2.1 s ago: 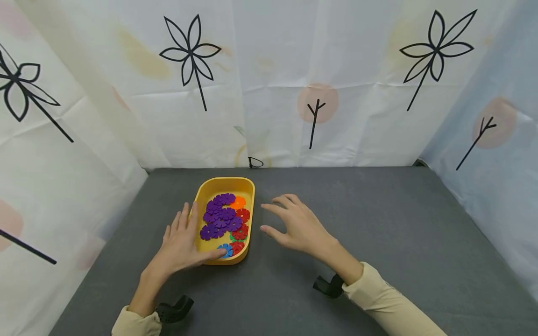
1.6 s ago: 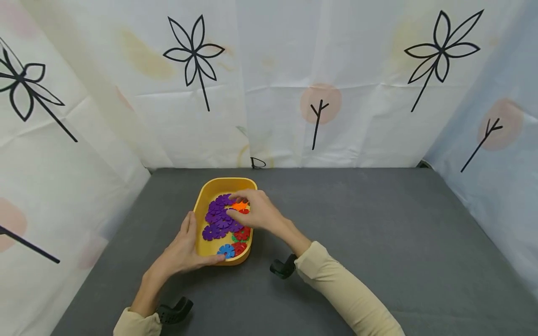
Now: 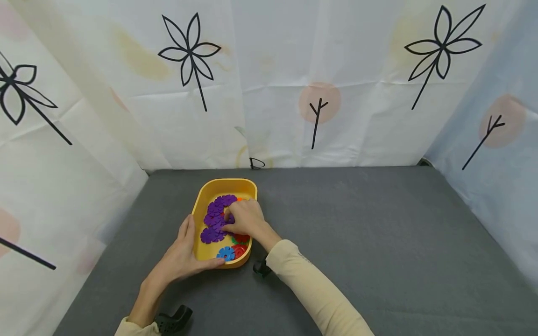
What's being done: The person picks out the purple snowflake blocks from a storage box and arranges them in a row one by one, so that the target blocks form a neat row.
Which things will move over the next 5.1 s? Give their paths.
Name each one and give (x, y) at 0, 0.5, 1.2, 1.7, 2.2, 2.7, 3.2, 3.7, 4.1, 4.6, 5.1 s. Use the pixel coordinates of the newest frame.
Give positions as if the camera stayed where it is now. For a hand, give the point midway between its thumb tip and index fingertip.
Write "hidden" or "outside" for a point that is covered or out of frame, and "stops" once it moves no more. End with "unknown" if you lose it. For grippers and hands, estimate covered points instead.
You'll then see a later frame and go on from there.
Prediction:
purple snowflake block: hidden hidden (221, 224) (221, 225) (225, 218) (247, 213) (277, 220) stops
right hand: (222, 227) (222, 224) (221, 233) (219, 227) (223, 221) (246, 218) (277, 227) (278, 232) (274, 227) (272, 226) (268, 219)

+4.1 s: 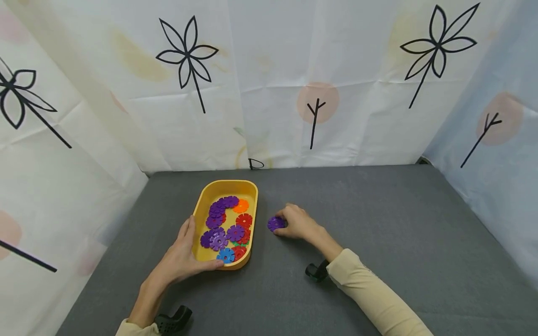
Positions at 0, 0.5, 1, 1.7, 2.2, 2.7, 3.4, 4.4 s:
purple snowflake block: (218, 240) (218, 240) (218, 240) (218, 240) (215, 237) (216, 239) (214, 238) (247, 214)
right hand: (273, 227) (271, 226) (267, 219) (216, 230) (208, 243) (211, 245) (205, 244) (237, 219)

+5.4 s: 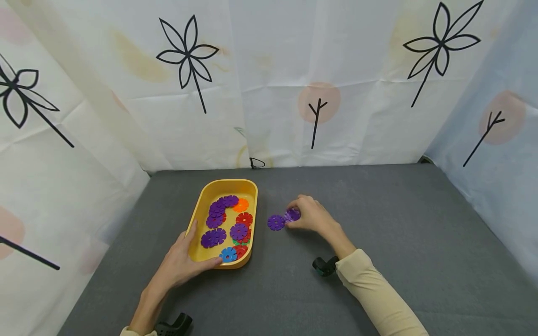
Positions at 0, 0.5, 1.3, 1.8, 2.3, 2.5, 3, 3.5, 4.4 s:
right hand: (285, 220) (289, 223) (284, 215) (246, 215) (226, 231) (225, 232) (229, 237) (235, 240) (221, 233)

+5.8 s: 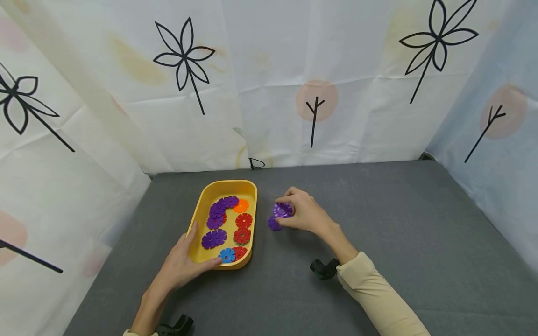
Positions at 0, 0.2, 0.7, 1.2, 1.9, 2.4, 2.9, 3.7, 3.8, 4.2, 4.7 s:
purple snowflake block: (282, 211) (297, 211) (314, 217) stops
right hand: (275, 213) (290, 213) (307, 220) (305, 221) (272, 213) (232, 219) (210, 229) (208, 234) (204, 232) (201, 230) (212, 239)

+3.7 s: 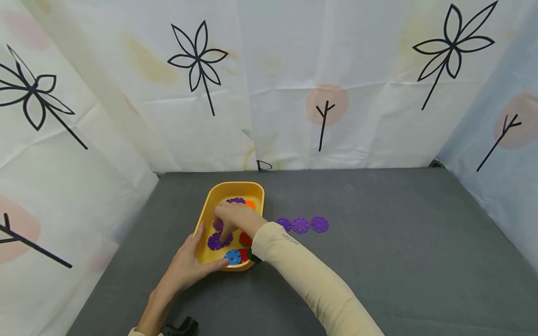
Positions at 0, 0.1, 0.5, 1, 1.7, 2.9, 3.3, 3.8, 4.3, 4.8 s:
purple snowflake block: (214, 242) (214, 242) (214, 242) (214, 242) (217, 242) (217, 225) (245, 214) (293, 210) (336, 220) (338, 223)
right hand: (214, 234) (210, 232) (208, 230) (218, 239) (215, 245) (213, 232) (241, 217) (291, 214) (335, 223) (329, 225)

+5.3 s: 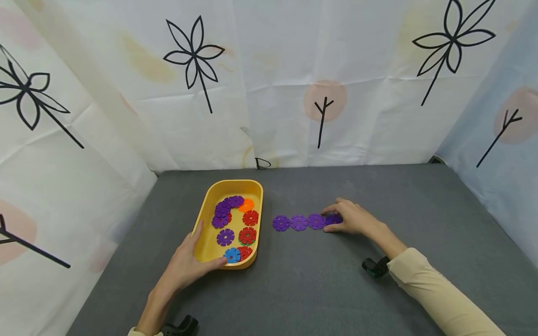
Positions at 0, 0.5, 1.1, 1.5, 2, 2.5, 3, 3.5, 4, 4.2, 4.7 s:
right hand: (322, 224) (321, 224) (293, 224) (256, 221) (218, 232) (218, 245) (217, 242) (220, 243) (221, 246) (222, 242) (222, 240)

